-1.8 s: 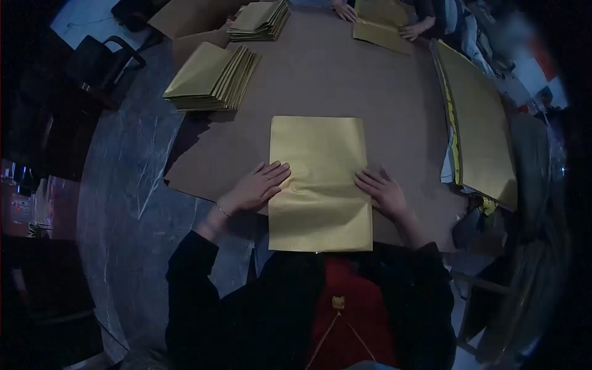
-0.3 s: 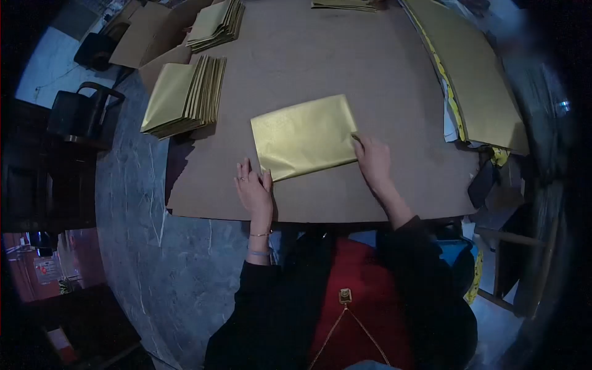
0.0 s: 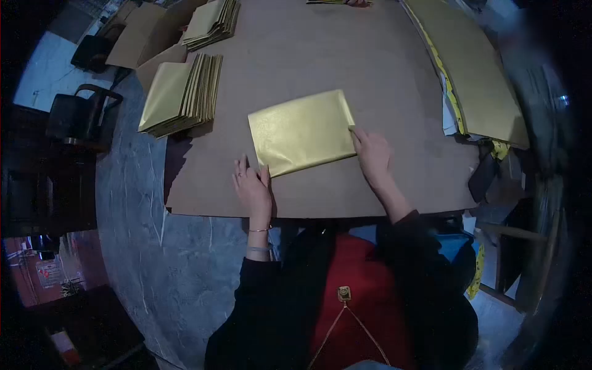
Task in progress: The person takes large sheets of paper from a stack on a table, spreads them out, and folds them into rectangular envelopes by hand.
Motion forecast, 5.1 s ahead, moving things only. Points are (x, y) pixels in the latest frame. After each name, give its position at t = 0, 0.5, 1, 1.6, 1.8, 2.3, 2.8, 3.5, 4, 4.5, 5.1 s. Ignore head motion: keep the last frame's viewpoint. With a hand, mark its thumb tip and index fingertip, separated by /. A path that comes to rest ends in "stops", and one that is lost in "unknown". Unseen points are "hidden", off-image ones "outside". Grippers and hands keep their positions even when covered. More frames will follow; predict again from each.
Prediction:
left hand: (266, 167)/(258, 175) (264, 168)/(256, 173) (273, 164)/(269, 150) (302, 164)/(289, 146) unknown
right hand: (354, 138)/(353, 129) (356, 139)/(351, 129) (355, 138)/(350, 126) (355, 140)/(351, 128) (330, 138)/(338, 114) (313, 150)/(314, 122) (335, 139)/(340, 115) (364, 148)/(371, 154) (361, 152)/(370, 150) (370, 145)/(374, 140) (344, 131)/(348, 111)

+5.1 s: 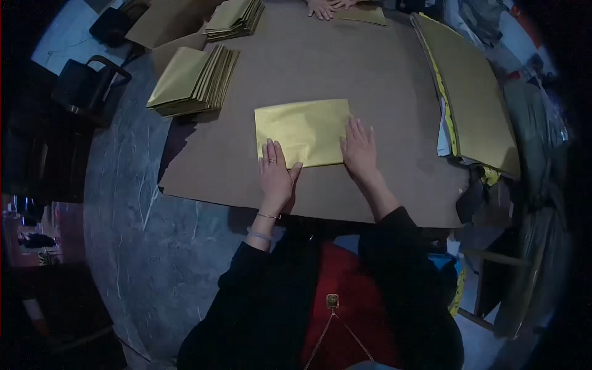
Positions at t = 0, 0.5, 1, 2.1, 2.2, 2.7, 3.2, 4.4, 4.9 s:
small folded gold paper sheet: (304, 133) (304, 135) (307, 134) (305, 134) (306, 133) (317, 153) (252, 95) (182, 73) (182, 73)
left hand: (300, 164)/(275, 142) (323, 139)/(315, 120) (286, 121)/(274, 105) (274, 199)/(255, 184) (285, 200)/(283, 192) (303, 189)/(307, 188) (198, 139)/(197, 127) (264, 106)/(264, 92) (426, 130)/(438, 123)
right hand: (343, 138)/(350, 119) (333, 125)/(338, 107) (334, 125)/(340, 106) (335, 108)/(338, 94) (338, 106)/(341, 96) (356, 155)/(355, 152) (344, 180)/(338, 180) (344, 188)/(340, 184) (469, 157)/(473, 147)

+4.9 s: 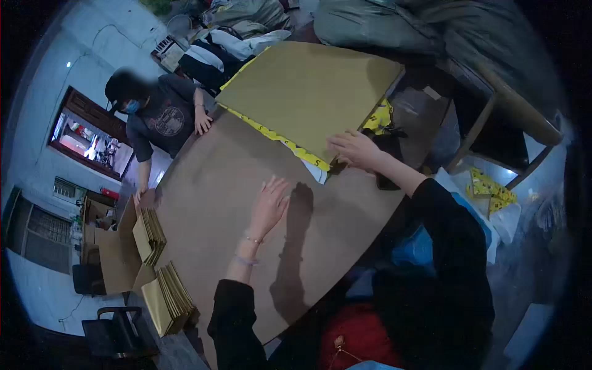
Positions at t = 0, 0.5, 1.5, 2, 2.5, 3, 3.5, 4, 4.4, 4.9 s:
large gold paper sheet: (310, 94) (310, 94) (310, 94) (309, 89) (310, 90) (311, 92) (300, 76) (199, 70) (149, 165) (219, 223)
left hand: (286, 200)/(286, 183) (309, 156)/(321, 142) (314, 146)/(314, 146) (315, 140)/(313, 145) (312, 148)/(312, 150) (316, 142)/(310, 145) (282, 110)/(283, 114) (43, 168)/(50, 146) (49, 307)/(46, 293) (79, 253)/(82, 249)
right hand: (340, 156)/(331, 147) (339, 150)/(334, 147) (334, 144)/(332, 138) (335, 142)/(325, 124) (335, 147)/(334, 141) (331, 132)/(331, 122) (333, 161)/(328, 149) (340, 105)/(341, 86) (268, 175)/(262, 153) (274, 185)/(269, 175)

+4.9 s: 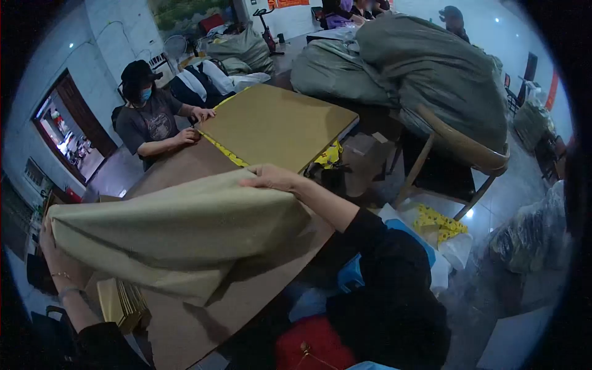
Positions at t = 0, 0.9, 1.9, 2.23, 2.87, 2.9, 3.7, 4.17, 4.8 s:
large gold paper sheet: (180, 231) (212, 261) (220, 285) (212, 286) (194, 283) (193, 286) (205, 269) (206, 270) (202, 280)
left hand: (47, 221)/(49, 221) (164, 299)/(167, 294) (190, 338)/(187, 324) (186, 337)/(188, 332) (185, 342)/(191, 345) (184, 343)/(191, 346) (179, 327)/(182, 330) (165, 320)/(170, 325) (185, 355)/(195, 357)
right hand: (239, 184)/(235, 180) (249, 205)/(251, 203) (293, 230)/(286, 222) (276, 218)/(267, 215) (289, 218)/(284, 216) (289, 220)/(284, 218) (274, 209)/(276, 202) (267, 214)/(268, 196) (272, 226)/(270, 212)

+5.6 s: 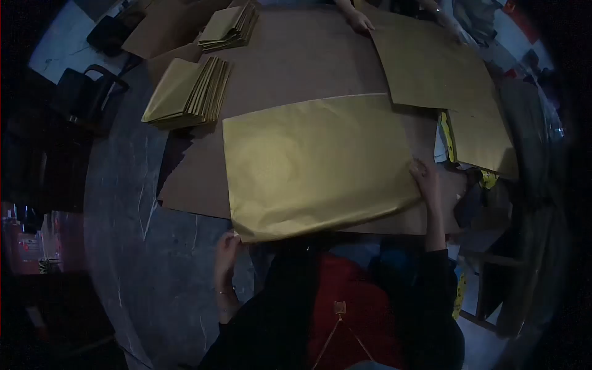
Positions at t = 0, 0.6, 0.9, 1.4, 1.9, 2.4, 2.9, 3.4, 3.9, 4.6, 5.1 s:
large gold paper sheet: (319, 165) (319, 166) (317, 164) (320, 164) (320, 164) (320, 164) (318, 162) (324, 147) (323, 148) (331, 151) (330, 150)
left hand: (237, 235)/(239, 236) (243, 229)/(244, 237) (244, 230)/(245, 236) (245, 230)/(244, 236) (242, 226)/(241, 229) (244, 223)/(243, 226) (243, 222)/(243, 225) (240, 190)/(234, 196) stops
right hand: (413, 169)/(419, 159) (410, 168)/(417, 159) (410, 167)/(416, 159) (410, 167)/(416, 158) (409, 168)/(418, 163) (408, 168)/(414, 172) (412, 166)/(417, 165) stops

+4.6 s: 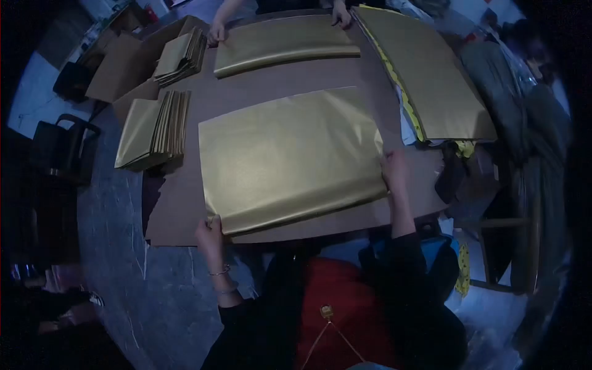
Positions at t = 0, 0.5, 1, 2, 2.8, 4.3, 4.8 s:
left hand: (217, 216)/(211, 224) (218, 217)/(209, 222) (245, 205)/(239, 199) (262, 209)/(244, 188) (265, 206)/(242, 189) (231, 214)/(213, 202) (323, 211)/(318, 185)
right hand: (380, 158)/(387, 156) (381, 158)/(389, 152) (379, 158)/(377, 149) (267, 231)/(266, 205) (392, 181)/(402, 167) (372, 175)/(379, 156) (371, 175)/(378, 157)

